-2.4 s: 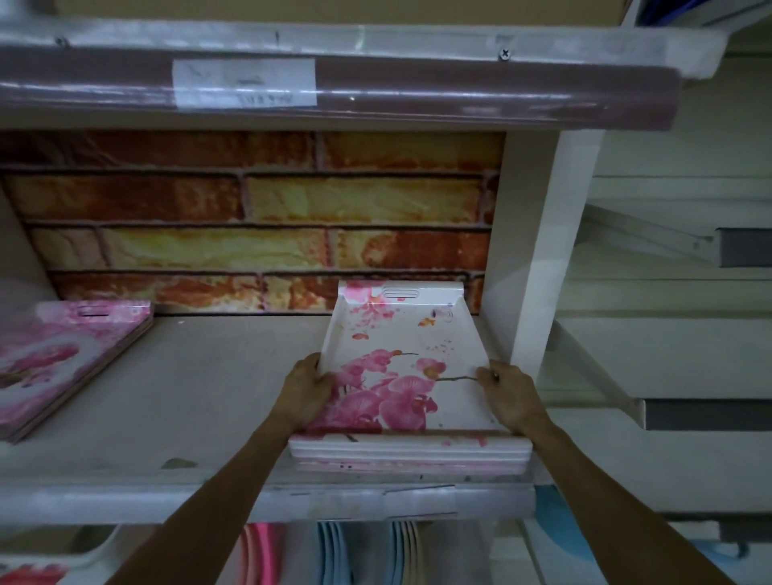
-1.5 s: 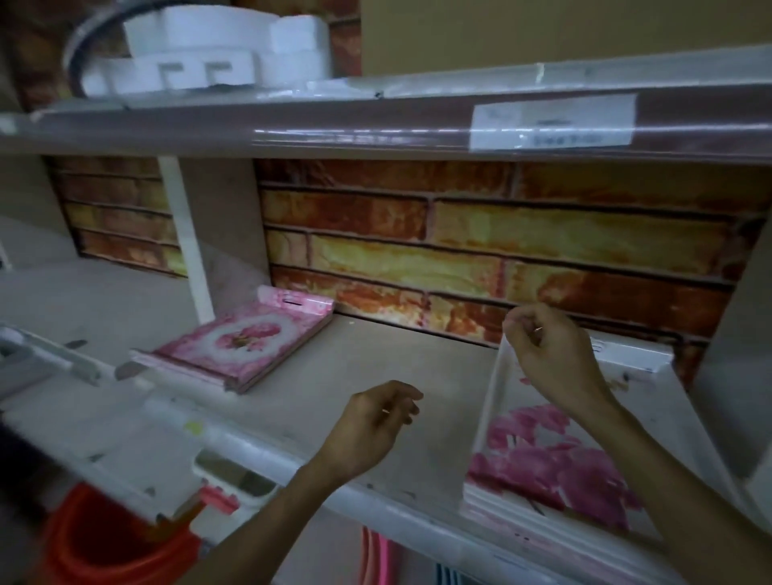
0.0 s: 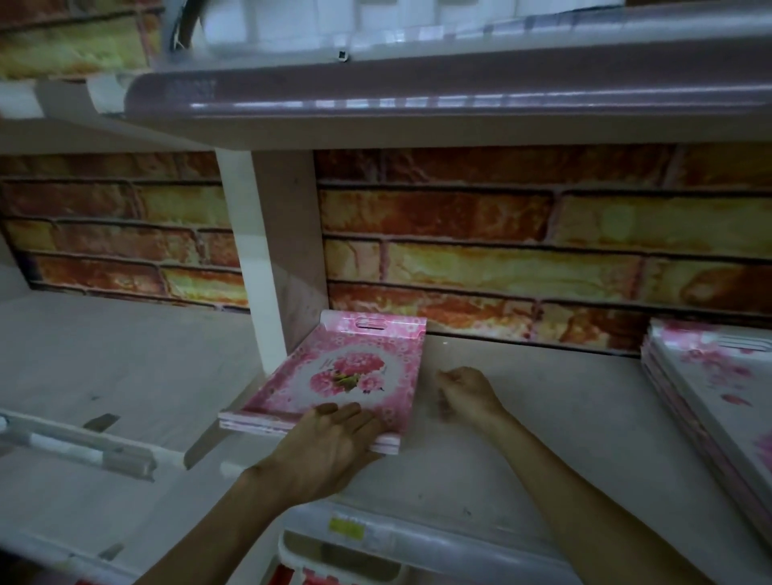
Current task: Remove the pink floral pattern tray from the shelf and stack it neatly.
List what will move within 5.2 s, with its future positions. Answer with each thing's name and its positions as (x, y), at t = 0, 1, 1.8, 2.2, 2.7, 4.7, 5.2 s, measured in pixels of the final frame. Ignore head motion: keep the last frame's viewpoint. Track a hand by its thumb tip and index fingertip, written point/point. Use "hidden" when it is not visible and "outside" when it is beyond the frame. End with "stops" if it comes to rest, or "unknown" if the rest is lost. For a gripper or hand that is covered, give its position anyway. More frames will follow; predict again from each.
stack of pink peony trays: (344, 379) (391, 368) (604, 369) outside outside outside outside
stack of white orchid trays: (730, 404) (730, 404) (730, 404) (730, 404) (730, 404) (760, 495) (766, 485)
left hand: (379, 457)/(379, 437) (350, 343)/(355, 342) (523, 344)/(529, 353) (695, 359)/(695, 366) outside (759, 398)/(722, 391) (740, 382)/(732, 401)
right hand: (435, 373)/(432, 392) (447, 359)/(438, 357) (715, 351)/(716, 351) outside outside unknown

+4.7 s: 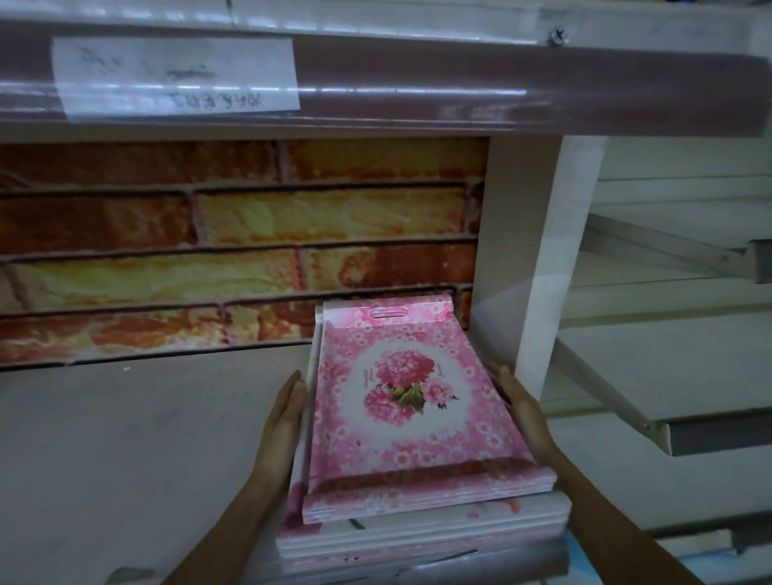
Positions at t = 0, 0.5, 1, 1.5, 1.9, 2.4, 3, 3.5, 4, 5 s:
stack of pink peony trays: (408, 400) (408, 400) (404, 387) (380, 394) (234, 494) hidden hidden hidden outside outside
stack of white orchid trays: (413, 440) (412, 429) (408, 423) (382, 433) (245, 534) outside hidden hidden outside outside
left hand: (306, 378)/(313, 372) (300, 365)/(329, 377) (345, 360)/(358, 371) (288, 384)/(283, 372) (51, 555)/(29, 525) unknown

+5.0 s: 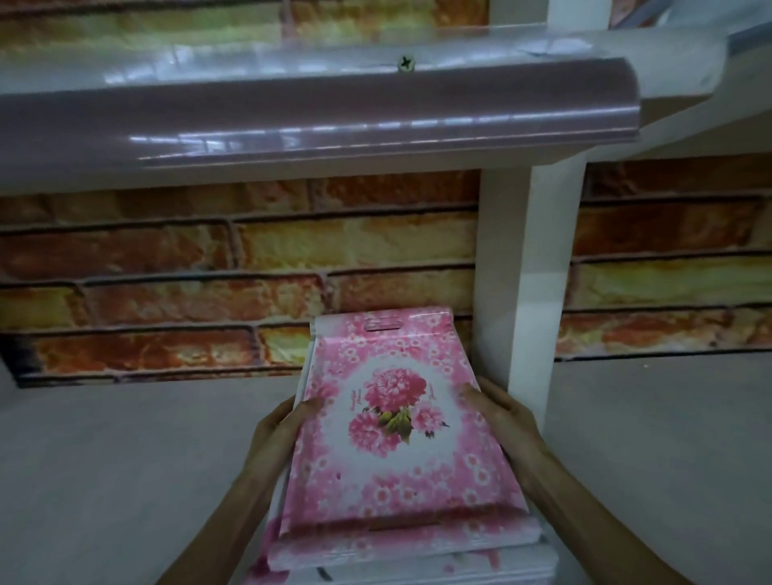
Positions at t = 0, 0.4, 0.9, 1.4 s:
left hand: (322, 402)/(325, 399) (326, 403)/(328, 401) (320, 400)/(326, 406) (252, 487)/(271, 482)
right hand: (459, 390)/(464, 374) (459, 393)/(466, 383) (461, 395)/(462, 388) (512, 465)/(488, 469)

